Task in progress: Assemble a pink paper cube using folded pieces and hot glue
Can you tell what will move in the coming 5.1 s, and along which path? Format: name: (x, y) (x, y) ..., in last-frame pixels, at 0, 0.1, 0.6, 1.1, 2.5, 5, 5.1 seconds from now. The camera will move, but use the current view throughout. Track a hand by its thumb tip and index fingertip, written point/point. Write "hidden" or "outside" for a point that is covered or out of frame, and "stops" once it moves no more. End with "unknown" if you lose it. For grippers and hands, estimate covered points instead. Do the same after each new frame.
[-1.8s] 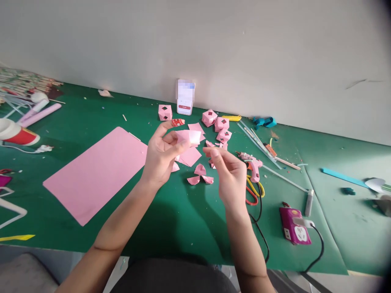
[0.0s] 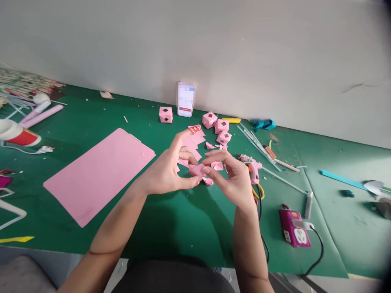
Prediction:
small folded pink paper piece: (197, 170) (199, 171) (198, 173) (200, 168) (204, 163) (204, 147) (207, 144)
left hand: (201, 179)/(201, 129) (201, 180)/(203, 131) (196, 179)/(213, 146) (196, 172)/(205, 137) (201, 165)/(208, 161) unknown
right hand: (203, 168)/(203, 166) (205, 168)/(206, 167) (202, 172)/(202, 175) (204, 164)/(203, 167) (210, 163)/(203, 166) (210, 148)/(205, 148) (210, 145)/(206, 145)

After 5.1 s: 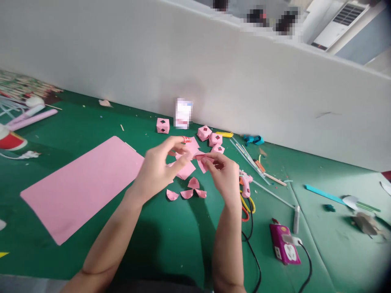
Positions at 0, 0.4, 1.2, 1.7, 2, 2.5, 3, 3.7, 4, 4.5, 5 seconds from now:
small folded pink paper piece: (201, 158) (193, 154) (201, 161) (195, 153) (194, 154) (194, 156) (191, 156) (192, 155) (189, 154) stops
right hand: (204, 159)/(200, 158) (199, 155)/(200, 153) (199, 156)/(204, 153) (199, 158)/(200, 152) (199, 159)/(199, 155) (200, 160)/(196, 160) (195, 158)/(194, 158) (194, 156)/(194, 157) (196, 155)/(194, 156) (182, 161)/(184, 165) (183, 162)/(186, 164)

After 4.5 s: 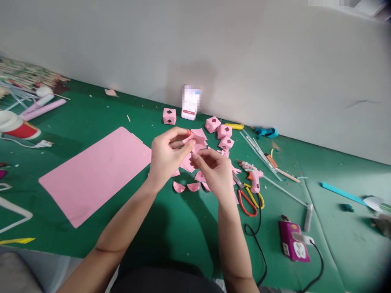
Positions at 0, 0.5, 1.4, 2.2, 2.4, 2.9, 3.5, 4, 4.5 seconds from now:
small folded pink paper piece: (197, 146) (196, 147) (202, 155) (208, 152) (206, 152) (207, 154) (212, 150) (211, 151) (203, 152)
left hand: (195, 141)/(192, 138) (195, 144)/(196, 141) (189, 154)/(199, 157) (212, 158)/(205, 134) (212, 164)/(201, 133) (214, 167)/(204, 135) (203, 163)/(205, 134) (199, 157)/(203, 134) (209, 161)/(200, 136)
right hand: (191, 153)/(193, 157) (192, 155)/(196, 157) (211, 151)/(207, 148) (217, 157)/(216, 160) (219, 153)/(213, 156) (213, 153)/(211, 155) (220, 142)/(212, 148) (219, 144)/(216, 151) (209, 151)/(210, 159)

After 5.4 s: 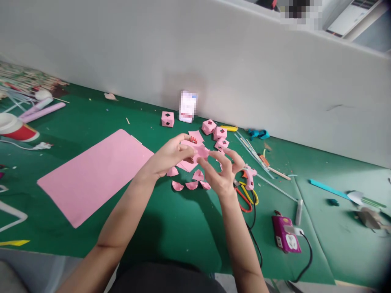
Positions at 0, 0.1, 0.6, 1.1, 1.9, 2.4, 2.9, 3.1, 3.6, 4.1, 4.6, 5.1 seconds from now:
small folded pink paper piece: (199, 151) (196, 151) (191, 148) (201, 148) (201, 151) (204, 151) (199, 150) (201, 152) (201, 152) (200, 158) (202, 150) (202, 152)
left hand: (201, 150)/(197, 143) (201, 152)/(196, 143) (192, 151)/(186, 139) (203, 149)/(195, 136) (198, 152)/(194, 136) (203, 152)/(198, 139) (197, 148)/(190, 131) (201, 153)/(193, 136) (201, 151)/(194, 136) (202, 157)/(199, 142) (202, 151)/(196, 137) (204, 157)/(203, 145)
right hand: (203, 158)/(197, 161) (200, 159)/(196, 162) (203, 154)/(204, 150) (205, 150)/(203, 158) (207, 152)/(204, 155) (207, 151)/(206, 160) (198, 155)/(199, 162) (210, 154)/(209, 152) (207, 153)/(204, 155) (202, 158)/(202, 160) (205, 154)/(205, 161) (200, 157)/(204, 167)

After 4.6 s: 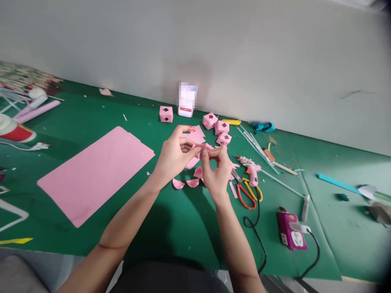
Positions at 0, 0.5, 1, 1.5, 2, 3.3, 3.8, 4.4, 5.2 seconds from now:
small folded pink paper piece: (202, 146) (202, 149) (202, 149) (200, 150) (198, 150) (199, 157) stops
left hand: (202, 148)/(195, 132) (204, 154)/(203, 141) (200, 148)/(200, 138) (197, 150)/(194, 142) (198, 150)/(194, 143) (195, 158)/(199, 149) (198, 155)/(197, 150) (198, 157)/(197, 151) (195, 156)/(197, 147)
right hand: (205, 151)/(206, 159) (200, 155)/(204, 165) (197, 155)/(200, 164) (205, 151)/(204, 151) (201, 153)/(199, 153) (199, 158)/(199, 163) (202, 155)/(198, 160) (202, 155)/(199, 162) (203, 156)/(200, 159)

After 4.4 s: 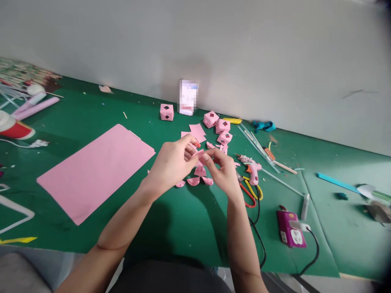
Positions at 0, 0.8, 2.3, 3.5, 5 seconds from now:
small folded pink paper piece: (199, 155) (200, 155) (206, 147) (198, 142) (197, 143)
pink hot glue gun: (252, 167) (252, 167) (253, 167) (234, 144) (233, 144)
left hand: (200, 155)/(199, 149) (197, 154)/(199, 145) (203, 146)/(206, 140) (196, 139)/(197, 133) (195, 140)/(196, 133)
right hand: (204, 153)/(201, 161) (204, 155)/(202, 157) (247, 168)/(256, 171) (229, 152)/(233, 157) (227, 152)/(236, 159)

